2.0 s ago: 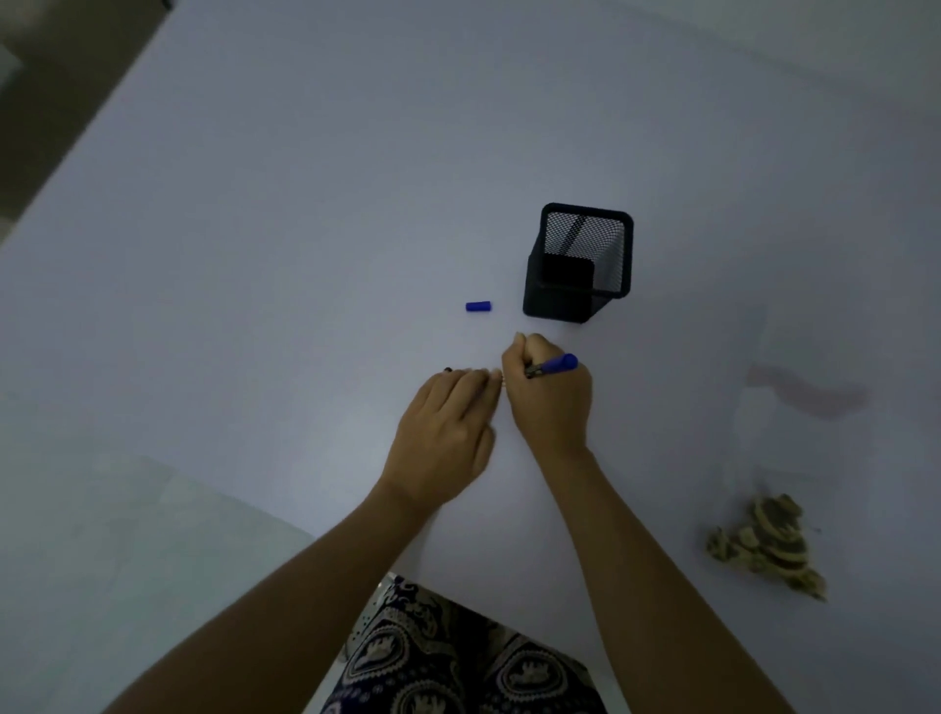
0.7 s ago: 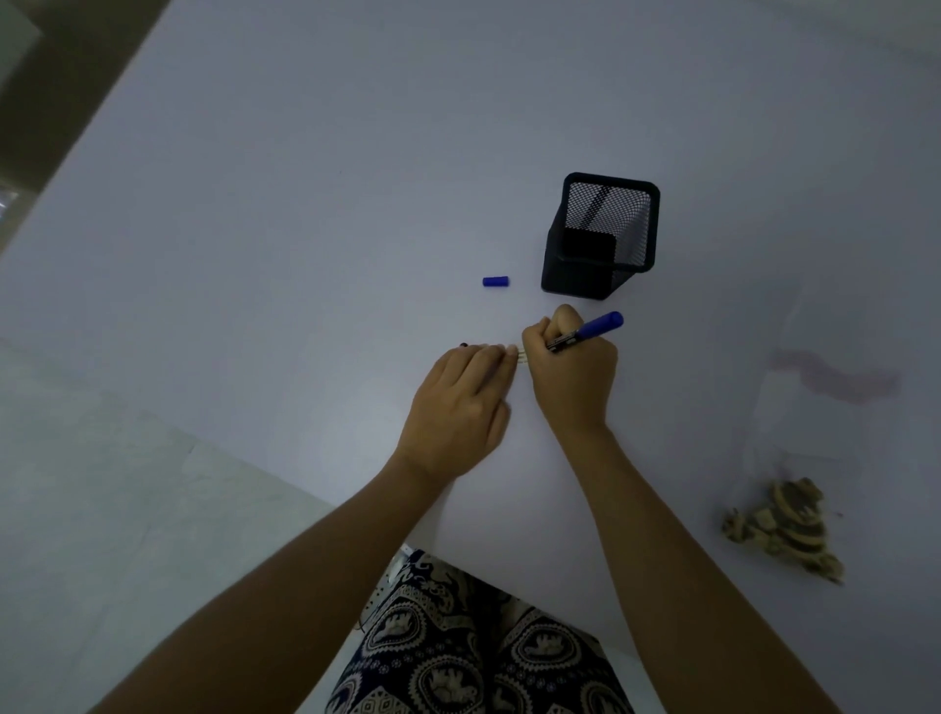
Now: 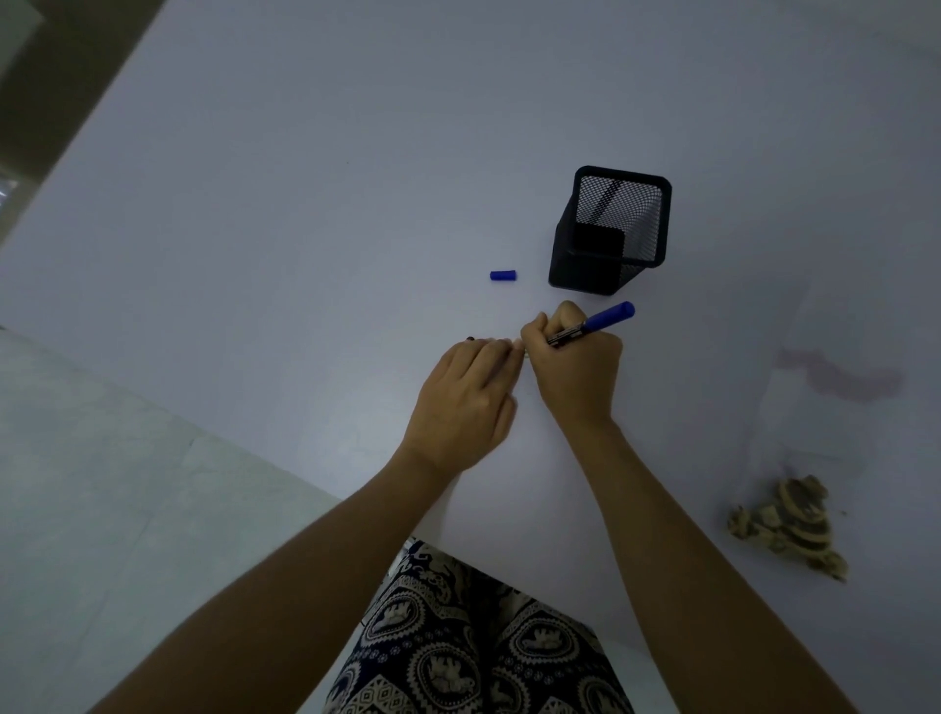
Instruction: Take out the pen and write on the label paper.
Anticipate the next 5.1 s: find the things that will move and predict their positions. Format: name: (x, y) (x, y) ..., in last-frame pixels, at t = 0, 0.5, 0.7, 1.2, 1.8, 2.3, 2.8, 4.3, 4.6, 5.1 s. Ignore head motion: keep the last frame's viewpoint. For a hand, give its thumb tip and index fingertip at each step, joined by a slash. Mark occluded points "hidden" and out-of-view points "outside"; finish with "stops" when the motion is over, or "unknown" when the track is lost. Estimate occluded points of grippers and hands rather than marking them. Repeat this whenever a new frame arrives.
blue marker pen: (587, 327) (587, 330) (591, 328) (596, 325) (651, 306) (697, 336) (685, 310) hidden hidden hidden
small blue pen cap: (503, 275) (503, 275) (503, 275) (503, 275) (503, 275) (503, 275) (503, 275) outside hidden outside
left hand: (505, 383)/(511, 345) (506, 383)/(511, 345) (507, 384)/(512, 345) (505, 383)/(511, 342) (503, 388)/(514, 348) (517, 362)/(516, 351) (516, 306)/(511, 282) outside unknown
right hand: (540, 318)/(550, 341) (544, 318)/(553, 340) (550, 320)/(557, 340) (558, 320)/(562, 342) (583, 315)/(596, 334) (616, 343)/(640, 363) (597, 312)/(617, 333) outside unknown

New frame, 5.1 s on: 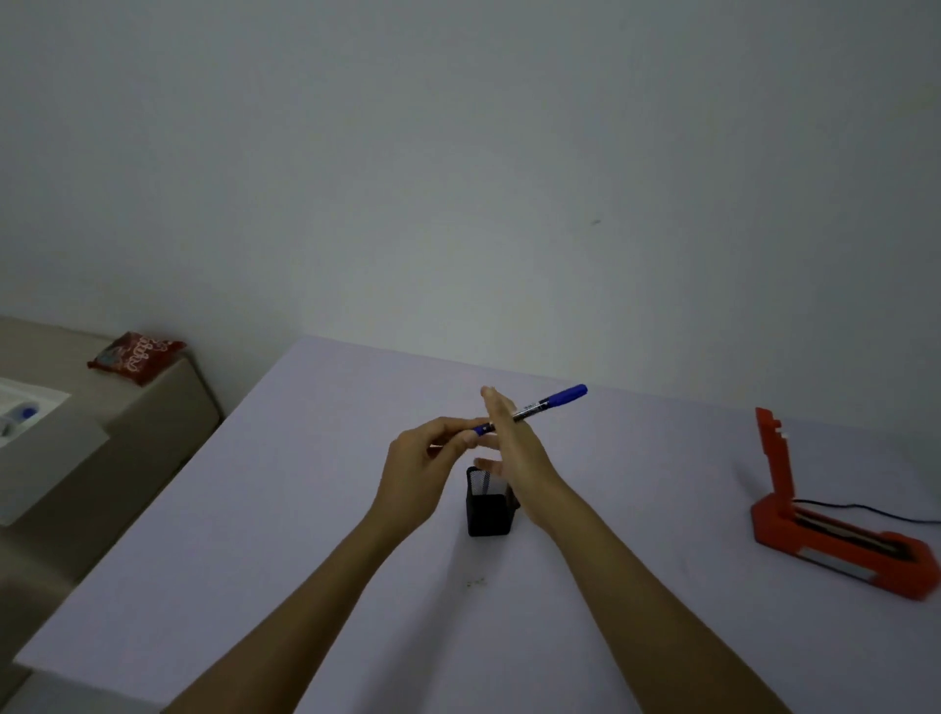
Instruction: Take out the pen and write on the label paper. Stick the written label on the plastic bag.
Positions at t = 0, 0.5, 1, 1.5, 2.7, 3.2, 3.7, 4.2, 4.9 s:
blue marker pen: (529, 411) (477, 481) (483, 490) stops
small blue pen cap: (481, 430) (473, 458) (467, 477) stops
small white sticker label: (475, 583) (475, 583) (475, 583) (476, 587) (460, 487) (470, 494) (457, 509) (501, 522) (623, 539)
left hand: (471, 432)/(485, 426) (453, 468)/(454, 470) (451, 471)/(443, 473) (477, 596)/(474, 575) (460, 487)/(454, 477) (475, 492)/(467, 484) (456, 501)/(450, 505) (496, 510)/(500, 518) (608, 533)/(611, 543)
right hand: (486, 393)/(472, 392) (514, 522)/(516, 530) (481, 579)/(482, 558) (480, 587)/(483, 583) (463, 486)/(470, 487) (482, 499)/(472, 499) (468, 509)/(459, 509) (499, 519)/(498, 515) (639, 540)/(633, 538)

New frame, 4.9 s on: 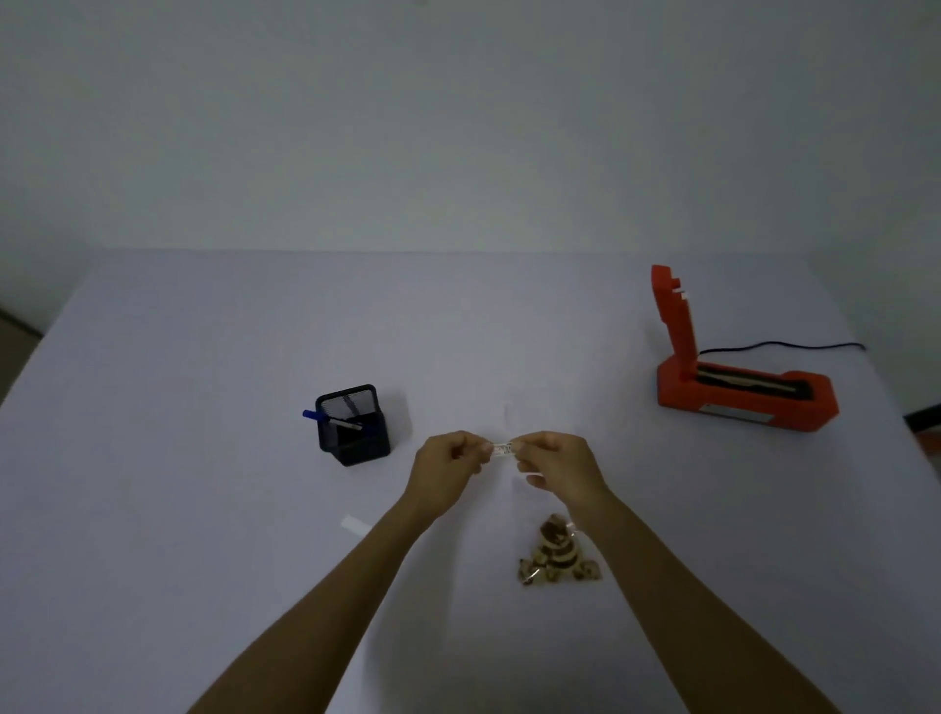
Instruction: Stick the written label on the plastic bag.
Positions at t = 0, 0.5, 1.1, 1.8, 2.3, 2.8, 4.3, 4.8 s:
small white sticker label: (501, 449) (547, 464) (552, 473) stops
left hand: (484, 445)/(490, 454) (529, 460)/(531, 463) (536, 469)/(539, 471) (537, 472)/(534, 474) (544, 477)/(531, 469) (543, 478)/(532, 466) (539, 470)/(530, 466) (516, 468)/(507, 475)
right hand: (520, 446)/(512, 447) (553, 468)/(557, 461) (565, 473)/(565, 471) (558, 475)/(565, 475) (551, 475)/(588, 482) (570, 477)/(584, 474) (574, 481)/(587, 462) (574, 485)/(573, 477)

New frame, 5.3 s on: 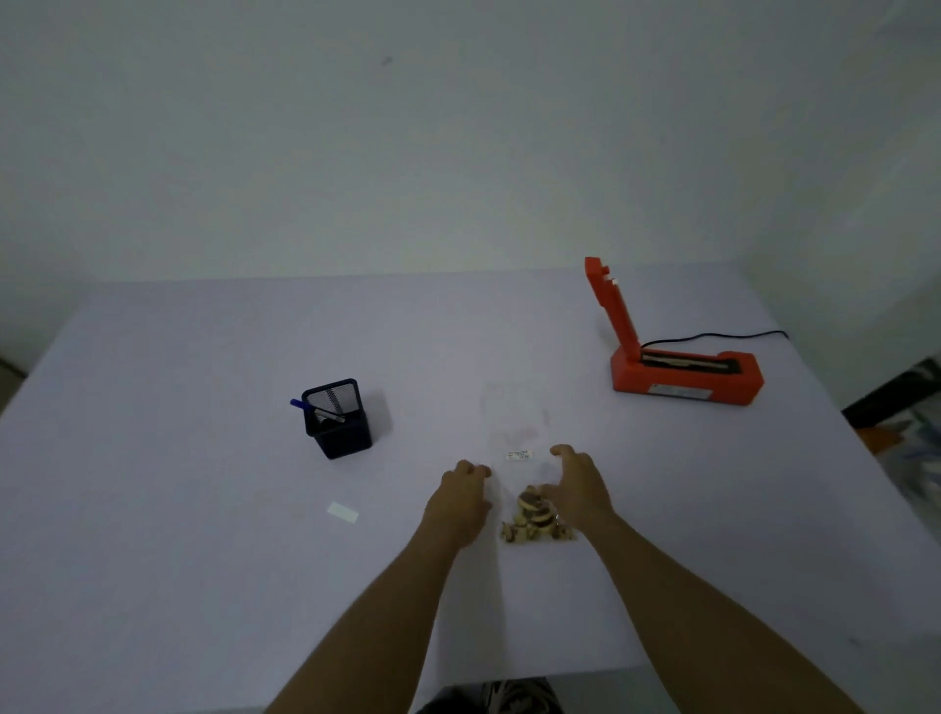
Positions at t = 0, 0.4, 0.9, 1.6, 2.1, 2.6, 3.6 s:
small white sticker label: (518, 455) (518, 455) (522, 456) (491, 420) (456, 355) stops
clear plastic bag of dried slices: (526, 477) (526, 480) (523, 480) (496, 439) (461, 368) (473, 359) (504, 345)
red heat sealer: (685, 374) (685, 374) (685, 374) (685, 374) (685, 374) (685, 374) (668, 347)
left hand: (488, 496)/(486, 466) (482, 509)/(504, 468) (493, 492)/(505, 456) (476, 448)/(466, 438) (444, 369)/(434, 364) (463, 364)/(458, 350) (624, 343)/(615, 337)
right hand: (538, 490)/(554, 453) (545, 493)/(540, 474) (536, 485)/(541, 472) (516, 430)/(517, 421) (489, 370)/(486, 353) (500, 375)/(503, 367) (728, 359)/(725, 341)

